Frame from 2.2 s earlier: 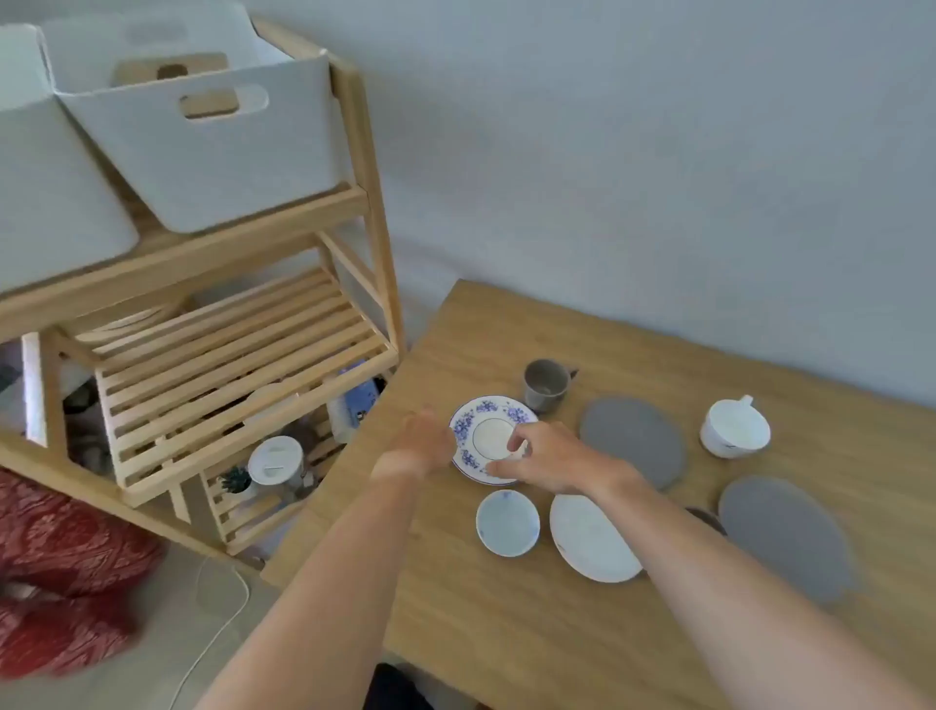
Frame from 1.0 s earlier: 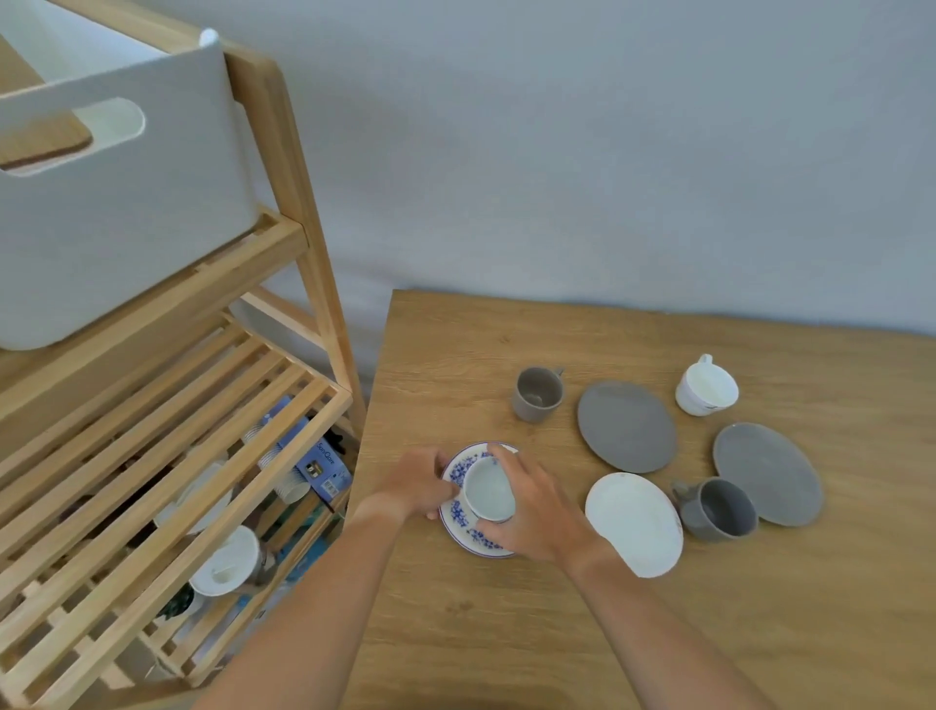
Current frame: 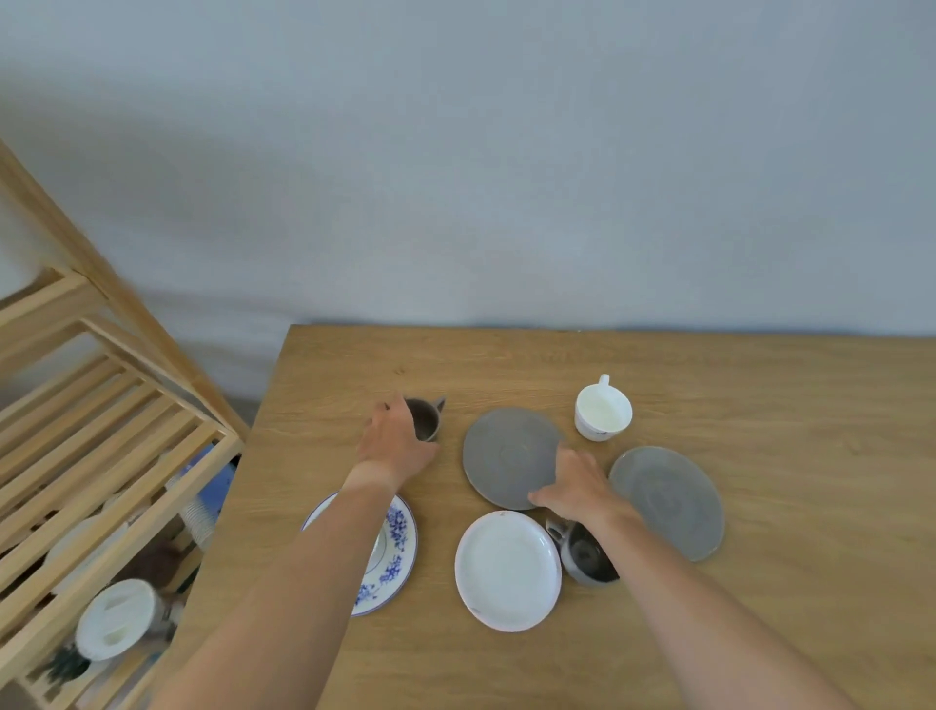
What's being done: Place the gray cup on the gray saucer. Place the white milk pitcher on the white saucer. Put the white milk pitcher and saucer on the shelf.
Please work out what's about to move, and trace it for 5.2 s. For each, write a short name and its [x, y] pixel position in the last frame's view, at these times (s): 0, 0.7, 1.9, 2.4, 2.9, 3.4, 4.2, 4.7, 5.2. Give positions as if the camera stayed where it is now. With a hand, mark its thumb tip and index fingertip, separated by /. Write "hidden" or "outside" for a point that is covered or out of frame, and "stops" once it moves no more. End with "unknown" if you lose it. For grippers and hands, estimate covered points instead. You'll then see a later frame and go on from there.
gray cup: [420, 420] [482, 419] stops
gray saucer: [515, 457] [491, 444] [477, 439] stops
gray cup: [588, 555] [588, 555] [633, 509] [658, 497] [649, 499] stops
gray saucer: [668, 501] [668, 501] [657, 510] [653, 520] [638, 510] stops
white milk pitcher: [603, 411] [603, 411] [603, 411] [603, 411] [599, 409] [589, 401] [509, 534] [522, 541] [435, 427]
plain white saucer: [507, 571] [507, 571] [507, 571] [507, 571] [520, 566] [512, 558] [501, 554] [503, 537] [409, 439]
left hand: [438, 446]/[403, 400] [503, 445]/[470, 396] [642, 548]/[618, 476] [668, 535]/[639, 465] [567, 584]/[500, 514] [539, 618]/[464, 519] [476, 549]/[470, 526] [479, 556]/[478, 530] [394, 451]/[395, 427]
right hand: [532, 495]/[552, 461] [507, 464]/[518, 435] [654, 534]/[700, 517] [720, 525]/[707, 520] [586, 427]/[620, 390] [564, 426]/[602, 380] [491, 574]/[518, 502] [479, 574]/[528, 532] [385, 461]/[452, 409]

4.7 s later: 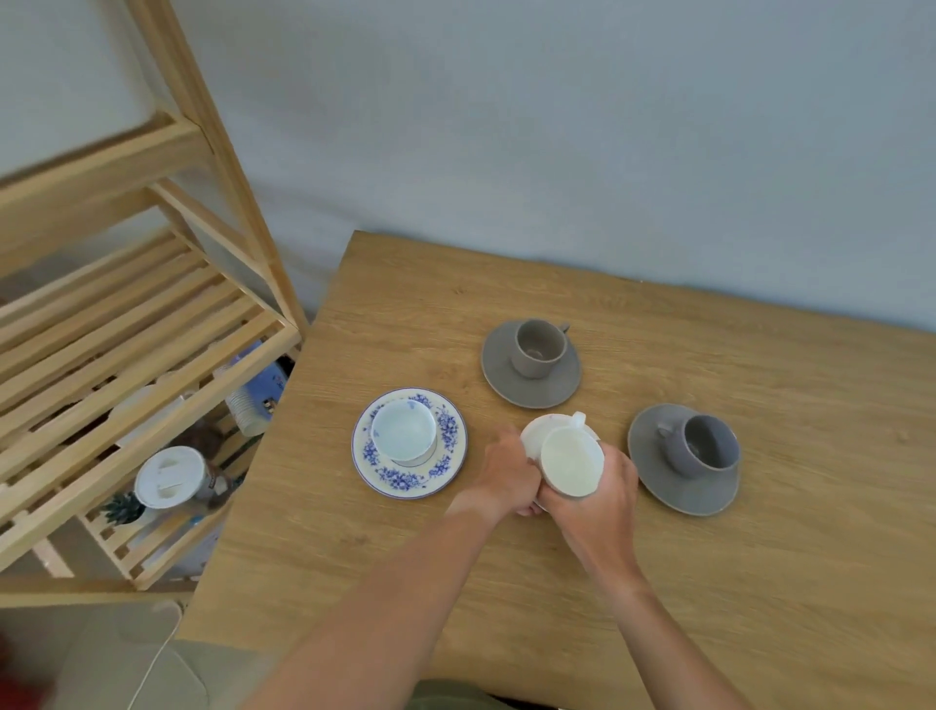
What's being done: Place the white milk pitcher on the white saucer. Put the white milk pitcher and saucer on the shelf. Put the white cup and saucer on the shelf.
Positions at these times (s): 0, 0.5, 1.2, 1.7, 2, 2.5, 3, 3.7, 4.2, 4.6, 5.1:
white milk pitcher: [570, 460] [510, 333] [120, 349] [16, 386] outside outside outside outside stops
plain white saucer: [553, 452] [485, 340] [116, 363] [33, 392] [23, 401] [9, 394] outside stops
left hand: [525, 467]/[525, 446] [464, 355]/[467, 333] [109, 385]/[93, 373] [22, 428]/[21, 420] outside outside outside outside [277, 395]/[280, 395] [379, 436]/[378, 425] [367, 450]/[366, 438]
right hand: [526, 481]/[575, 453] [464, 356]/[529, 321] [100, 397]/[157, 333] [79, 403]/[90, 366] [62, 415]/[80, 392] [75, 411]/[88, 377] [41, 406]/[40, 385] [89, 386]/[105, 349] [281, 335]/[284, 318] [382, 448]/[409, 398] [396, 468]/[414, 401]

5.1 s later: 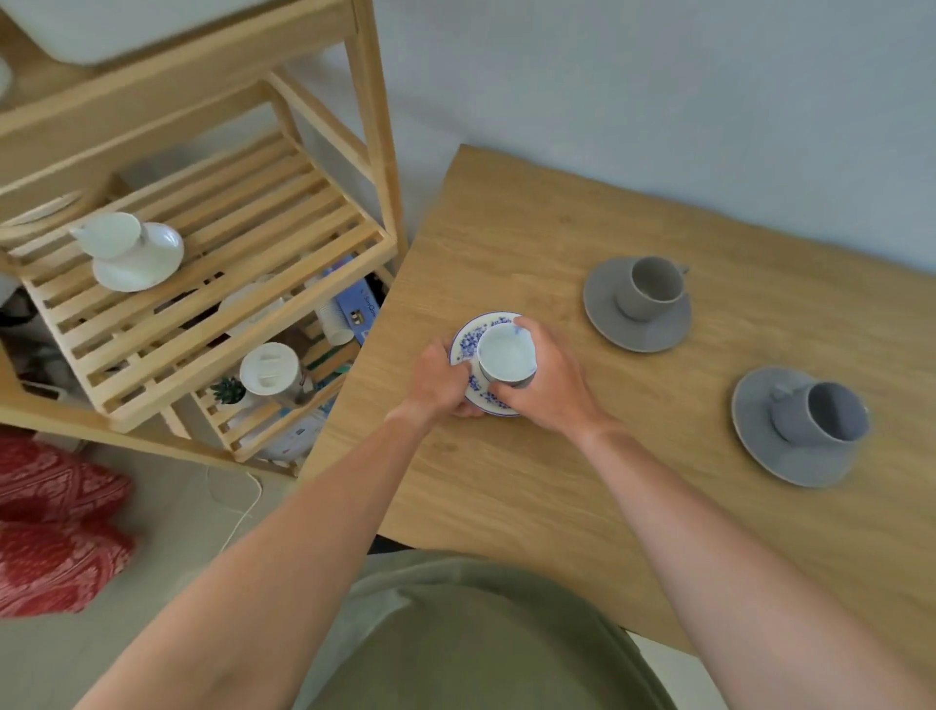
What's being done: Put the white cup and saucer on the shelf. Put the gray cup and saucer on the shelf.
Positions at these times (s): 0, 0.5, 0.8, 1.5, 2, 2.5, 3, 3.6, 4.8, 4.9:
blue-patterned white saucer: [493, 365] [361, 316] [288, 270] [254, 219] [256, 204] [262, 196] stops
white teacup: [506, 354] [372, 304] [294, 258] [252, 210] [253, 194] [256, 192] [250, 181] stops
gray cup: [651, 287] [651, 287] [651, 287] [651, 287] [651, 287] [651, 287] [651, 287] [651, 287] [492, 295] [446, 288]
gray saucer: [638, 306] [638, 306] [638, 306] [638, 306] [638, 306] [638, 306] [638, 306] [638, 306] [486, 316] [443, 307]
left hand: [463, 367]/[463, 354] [329, 324]/[326, 316] [260, 286]/[253, 279] [228, 246]/[220, 239] [230, 223]/[222, 217] [228, 205]/[227, 220] [338, 231]/[343, 243] [589, 287]/[583, 284] [455, 330]/[439, 292] [412, 324]/[394, 287]
right hand: [492, 387]/[516, 325] [366, 338]/[375, 270] [284, 298]/[323, 226] [303, 309]/[320, 266] [304, 315]/[323, 269] [309, 316]/[323, 267] [404, 313]/[406, 272] [662, 349]/[720, 337] [508, 344]/[536, 303] [466, 336]/[489, 296]

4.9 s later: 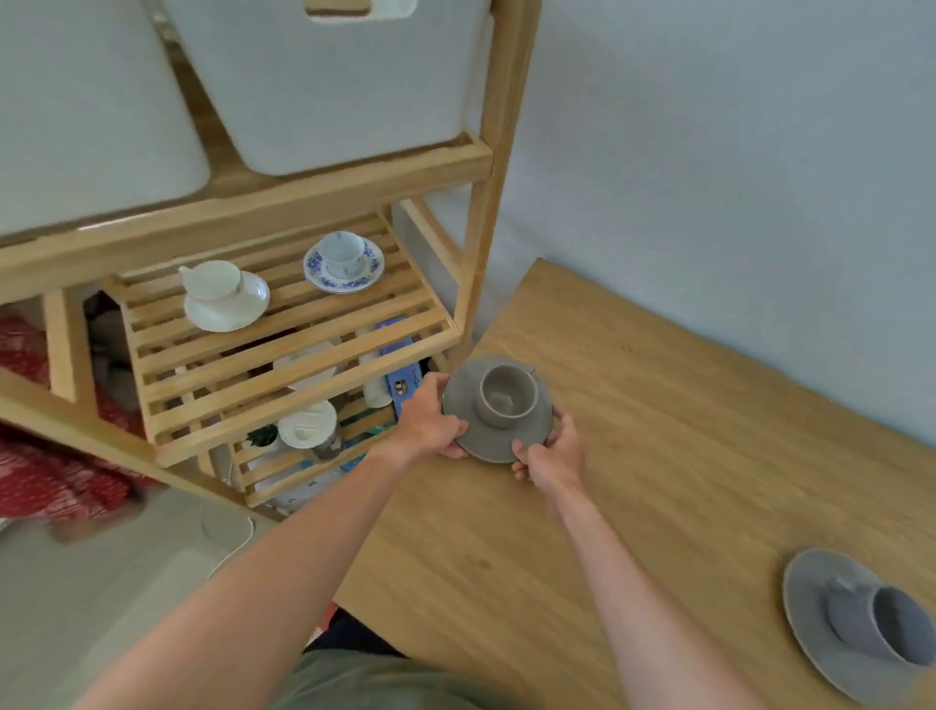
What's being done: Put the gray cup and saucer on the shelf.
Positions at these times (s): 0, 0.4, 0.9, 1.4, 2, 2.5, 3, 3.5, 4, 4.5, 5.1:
gray cup: [507, 395] [330, 352] [238, 356] [233, 345] stops
gray saucer: [497, 410] [334, 372] [252, 374] [247, 362] stops
gray cup: [883, 624] [883, 624] [883, 624] [883, 624] [883, 624] [883, 624] [883, 624] [867, 608] [720, 520] [477, 374] [367, 316]
gray saucer: [851, 627] [851, 627] [851, 627] [851, 627] [851, 627] [851, 627] [851, 627] [832, 609] [691, 526] [462, 385] [356, 331]
left hand: [467, 424]/[458, 384] [297, 399]/[282, 362] [215, 395]/[195, 370] [212, 383]/[195, 362] [296, 416]/[286, 409] [564, 466]/[559, 433] [763, 577]/[743, 531] [794, 590]/[779, 565] [654, 504]/[652, 486] [431, 388]/[428, 380] [344, 346]/[334, 337]
right hand: [518, 447]/[546, 410] [356, 394]/[370, 354] [268, 392]/[283, 357] [264, 378]/[276, 345] [373, 360]/[396, 339] [646, 479]/[679, 453] [841, 627]/[932, 624] [822, 602]/[890, 608] [677, 526]/[731, 510] [448, 400]/[493, 362] [349, 345]/[377, 302]

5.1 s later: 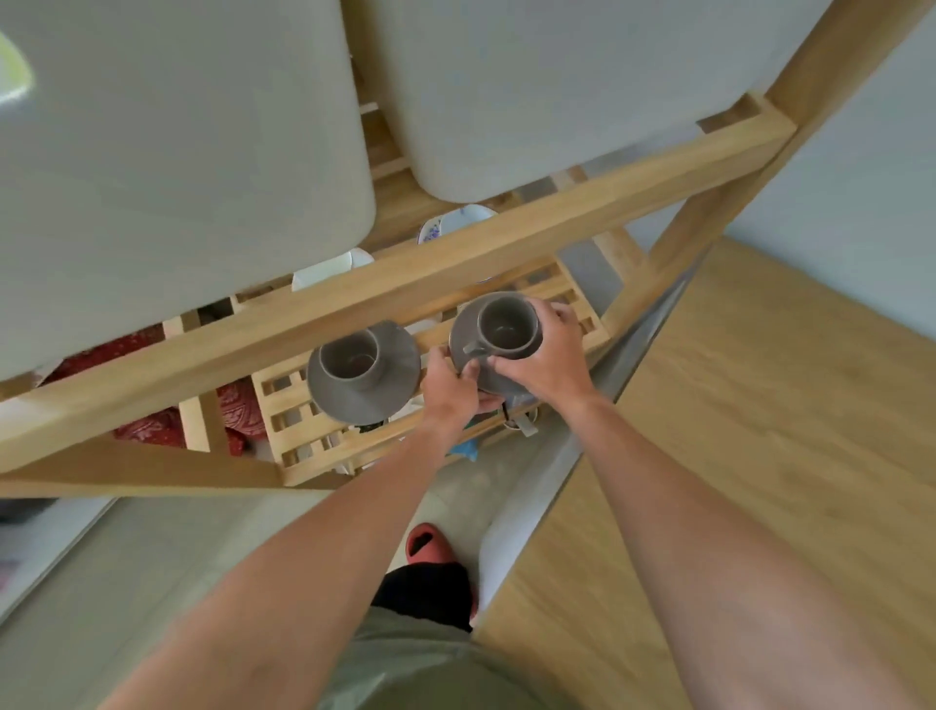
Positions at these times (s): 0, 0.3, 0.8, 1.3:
gray cup: [507, 326] [505, 315] [496, 308] [497, 313]
gray saucer: [494, 345] [493, 335] [485, 328] [498, 331]
left hand: [476, 360]/[465, 347] [471, 352]/[460, 340] [477, 357]/[453, 352] [478, 385]/[445, 372]
right hand: [485, 362]/[516, 305] [486, 347]/[517, 297] [477, 340]/[507, 287] [535, 367]/[582, 302]

